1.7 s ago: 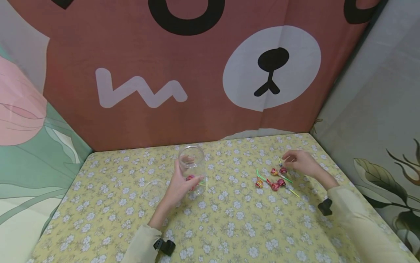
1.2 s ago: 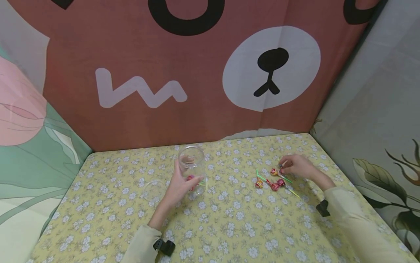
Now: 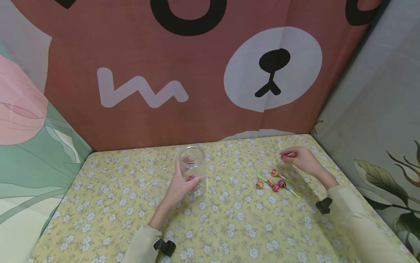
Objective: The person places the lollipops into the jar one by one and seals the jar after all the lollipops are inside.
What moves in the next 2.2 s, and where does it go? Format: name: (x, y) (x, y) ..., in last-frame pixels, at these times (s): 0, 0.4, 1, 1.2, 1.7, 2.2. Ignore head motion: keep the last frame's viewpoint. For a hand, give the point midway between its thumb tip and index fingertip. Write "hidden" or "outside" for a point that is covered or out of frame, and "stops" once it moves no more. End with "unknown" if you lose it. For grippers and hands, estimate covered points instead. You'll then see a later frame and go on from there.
dark red lollipop with yellow stick: (286, 156) (286, 145) (278, 138) (274, 134) (266, 126) (260, 119)
right hand: (283, 156) (285, 145) (278, 138) (275, 133) (271, 124) (265, 115)

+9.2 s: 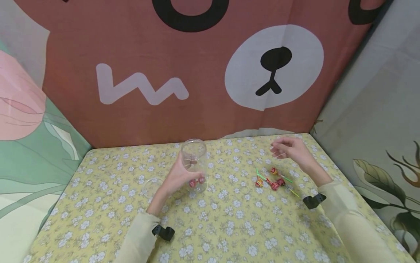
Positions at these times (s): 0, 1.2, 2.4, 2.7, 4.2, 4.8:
yellow and pink lollipop with green stick: (274, 172) (274, 172) (274, 171) (274, 171) (273, 162) (269, 142)
right hand: (274, 144) (279, 162) (276, 169) (275, 170) (273, 163) (270, 142)

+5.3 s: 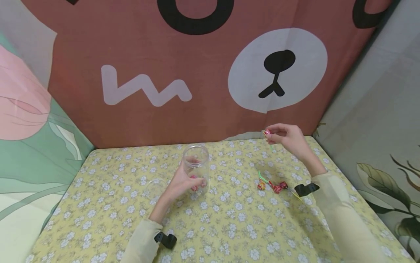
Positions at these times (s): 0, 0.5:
yellow and pink lollipop with green stick: (267, 133) (261, 124)
right hand: (268, 133) (265, 122)

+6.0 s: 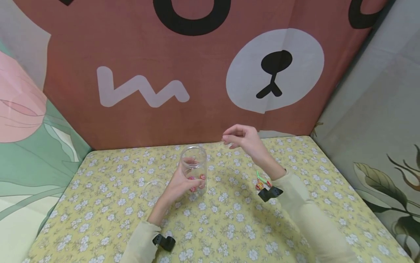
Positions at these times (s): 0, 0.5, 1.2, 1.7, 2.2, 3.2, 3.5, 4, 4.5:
left hand: (200, 169) (200, 170) (200, 170) (200, 169) (200, 169) (198, 170) (199, 171) (195, 163) (200, 162)
right hand: (225, 137) (237, 138) (254, 141) (267, 149) (274, 156) (280, 163) (281, 166) (285, 177) (284, 182)

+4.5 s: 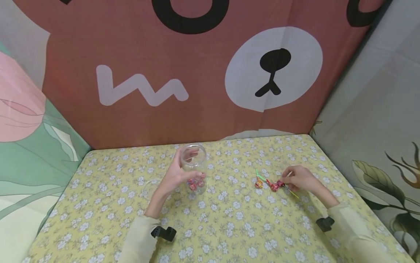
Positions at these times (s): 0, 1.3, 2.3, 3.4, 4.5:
magenta lollipop with yellow stick: (281, 183) (279, 183) (283, 153) (278, 130) (257, 117)
right hand: (283, 180) (280, 184) (283, 154) (277, 130) (258, 116)

